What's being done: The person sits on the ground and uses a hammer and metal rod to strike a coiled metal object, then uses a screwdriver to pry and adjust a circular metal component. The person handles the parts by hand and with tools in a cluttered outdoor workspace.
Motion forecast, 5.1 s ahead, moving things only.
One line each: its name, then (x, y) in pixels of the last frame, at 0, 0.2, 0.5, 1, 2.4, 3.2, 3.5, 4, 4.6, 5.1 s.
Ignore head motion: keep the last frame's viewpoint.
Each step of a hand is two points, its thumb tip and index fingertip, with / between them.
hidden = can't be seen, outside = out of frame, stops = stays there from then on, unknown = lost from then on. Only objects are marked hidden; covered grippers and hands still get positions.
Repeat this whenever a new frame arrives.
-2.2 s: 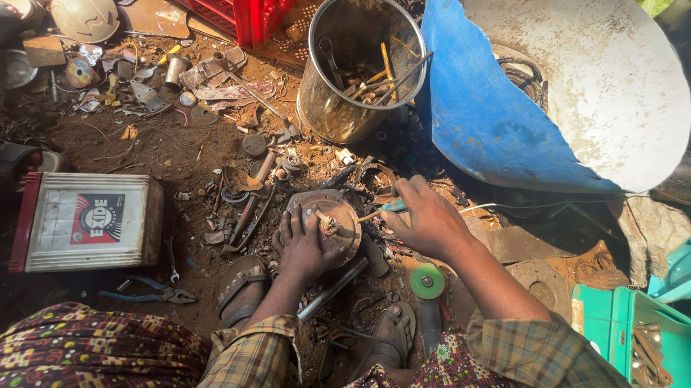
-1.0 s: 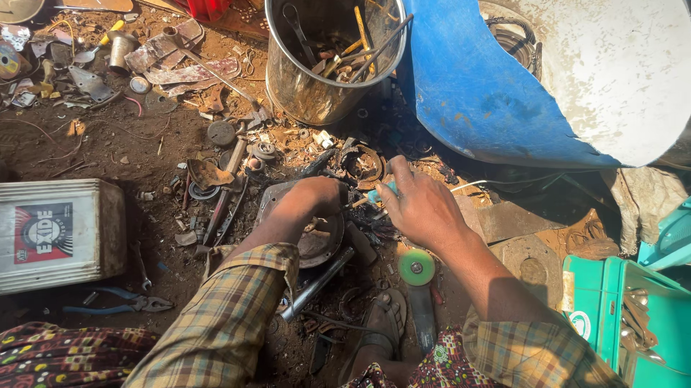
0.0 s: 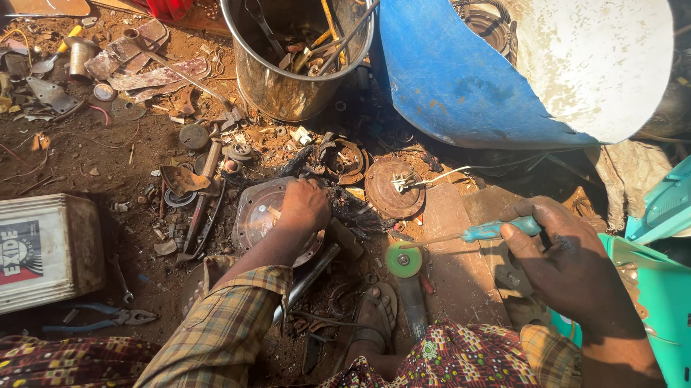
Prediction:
screwdriver with teal handle: (469, 234) (465, 231) (468, 232) (466, 235) (456, 245) (436, 270) (427, 266) (420, 255) (357, 251) (349, 250)
left hand: (321, 208)/(312, 197) (321, 205)/(317, 196) (321, 203)/(316, 197) (325, 203)/(314, 195) (297, 230)/(290, 209) (289, 228)/(270, 217) (284, 220)/(280, 204) (290, 215)/(280, 209) (294, 223)/(275, 202) (282, 217)/(276, 205)
right hand: (504, 234)/(513, 218) (505, 230)/(510, 215) (506, 229)/(513, 214) (504, 230)/(516, 207) (492, 236)/(494, 222) (460, 258)/(465, 244) (454, 256)/(458, 241) (446, 245)/(452, 235) (392, 257)/(383, 263) (372, 253)/(368, 265)

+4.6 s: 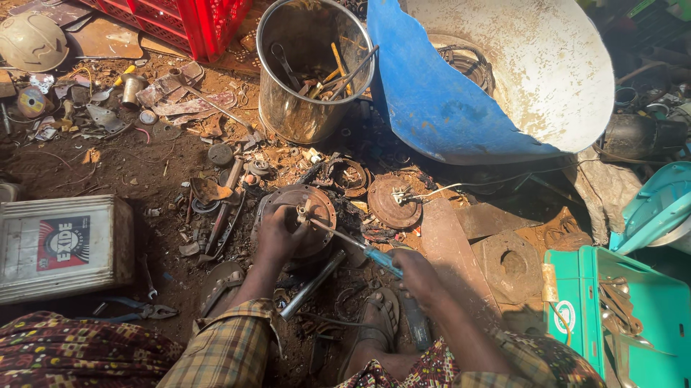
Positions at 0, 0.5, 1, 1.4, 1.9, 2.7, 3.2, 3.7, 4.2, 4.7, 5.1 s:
screwdriver with teal handle: (363, 249) (356, 253) (342, 258) (341, 258) (341, 257) (342, 257) (345, 255) (352, 250) stops
left hand: (308, 224)/(293, 206) (298, 219)/(293, 209) stops
right hand: (394, 253)/(386, 262) (376, 254)/(372, 269) (360, 268)/(352, 282) (362, 267)/(353, 282) (362, 268)/(353, 283) (362, 266)/(354, 283) (355, 273)/(362, 269) (373, 261)/(383, 254) (379, 258)/(386, 253) (377, 258)/(377, 262) (379, 258)/(380, 263)

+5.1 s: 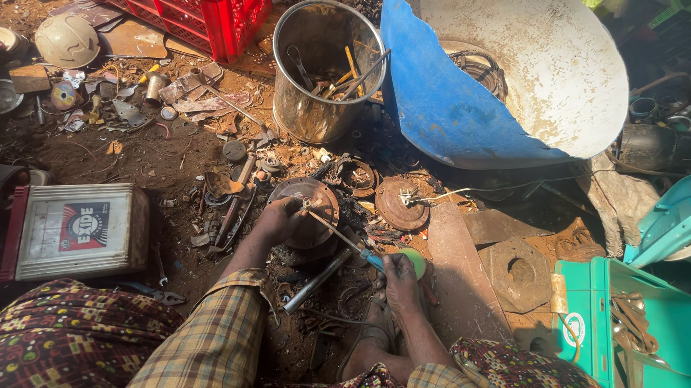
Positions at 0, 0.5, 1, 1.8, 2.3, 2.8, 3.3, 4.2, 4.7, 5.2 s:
screwdriver with teal handle: (356, 248) (357, 245) (358, 242) (276, 275) stops
sledge hammer with steel pipe handle: (325, 274) (325, 274) (325, 274) (327, 282) (311, 270) stops
left hand: (303, 215)/(300, 204) (304, 214)/(300, 202) (304, 215)/(300, 203) (282, 220)/(284, 219) (309, 222)/(301, 213) stops
right hand: (385, 257)/(386, 262) (380, 260)/(385, 255) (390, 255)/(404, 241) (335, 270)/(334, 269) (318, 213)/(317, 213) stops

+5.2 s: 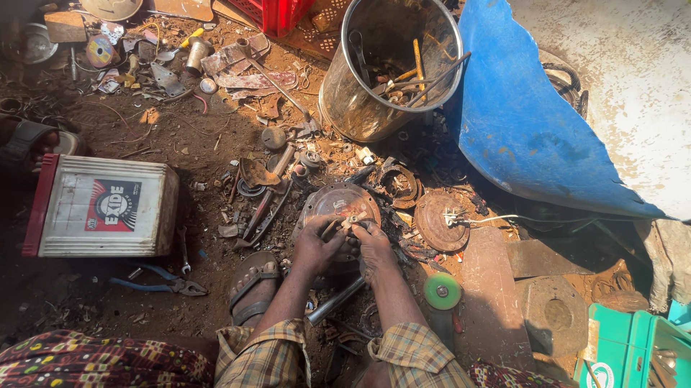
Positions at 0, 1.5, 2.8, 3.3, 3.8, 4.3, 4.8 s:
short thin brass rod: (328, 227) (330, 227) (329, 227) (336, 234) (338, 223) (331, 197) (328, 195)
left hand: (346, 233)/(339, 219) (345, 232)/(340, 219) (346, 234)/(342, 219) (347, 236)/(340, 228) (349, 228)/(344, 213) (339, 204)/(327, 197) (341, 201)/(337, 191)
right hand: (354, 225)/(351, 222) (356, 225)/(353, 223) (356, 228)/(354, 223) (355, 231)/(359, 213) (361, 230)/(368, 208) (358, 212)/(353, 208) (349, 208)/(349, 209)

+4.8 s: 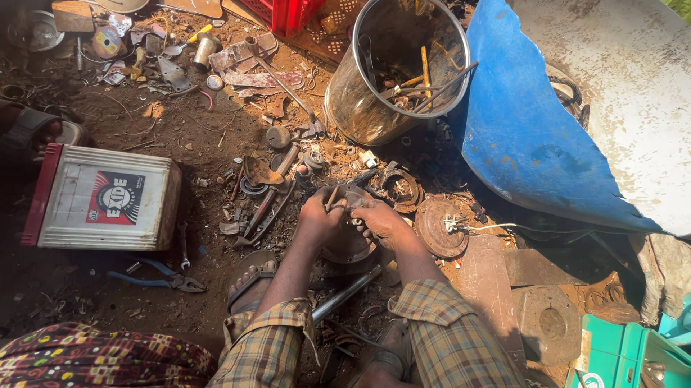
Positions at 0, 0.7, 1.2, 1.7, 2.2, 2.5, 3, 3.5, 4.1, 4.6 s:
screwdriver with teal handle: (294, 263) (294, 263) (294, 263) (294, 263) (294, 263) (294, 263) (325, 249) (364, 232) (458, 265) (449, 263)
short thin brass rod: (331, 197) (305, 222) (327, 196) (348, 232) (344, 228) (346, 231) (341, 232) hidden hidden hidden
left hand: (345, 204)/(341, 194) (310, 225)/(305, 225) (331, 207)/(330, 191) (354, 241)/(358, 222) (352, 240)/(358, 222) (354, 239)/(360, 222) (350, 233)/(350, 214) (330, 154)/(346, 158) (434, 291)/(426, 264) (437, 262)/(442, 252)
right hand: (351, 211)/(351, 212) (362, 210)/(359, 198) (369, 227)/(370, 213) (359, 235)/(357, 234) (365, 232)/(356, 241) (364, 240)/(363, 232) (362, 242)/(362, 236) (386, 247)/(364, 244) (479, 244)/(490, 247) (453, 246)/(456, 252)

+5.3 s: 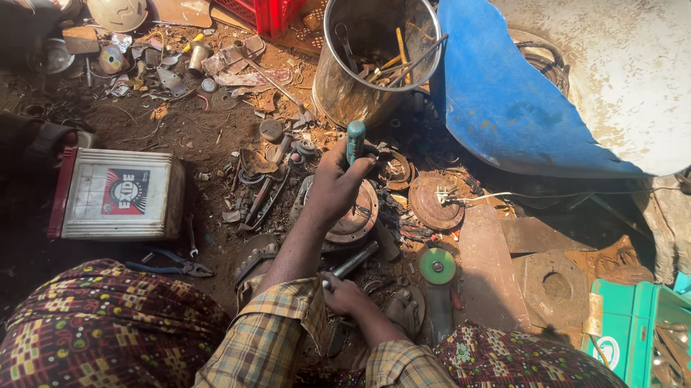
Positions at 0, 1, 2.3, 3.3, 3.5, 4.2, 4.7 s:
screwdriver with teal handle: (354, 160) (400, 220) (417, 235) (394, 215) (383, 208) (286, 157) (271, 183)
sledge hammer with steel pipe handle: (354, 262) (401, 276) (589, 276) (604, 310) (451, 274) (394, 284) (379, 269)
left hand: (369, 162)/(371, 155) (423, 230)/(424, 218) (438, 246)/(444, 236) (417, 223)/(413, 216) (413, 221)/(415, 209) (301, 158)/(276, 143) (341, 198)/(332, 172)
right hand: (318, 290)/(328, 272) (393, 276)/(385, 277) (571, 297)/(559, 278) (565, 325)/(558, 301) (439, 304)/(433, 289) (386, 270)/(380, 275) (372, 269)/(371, 275)

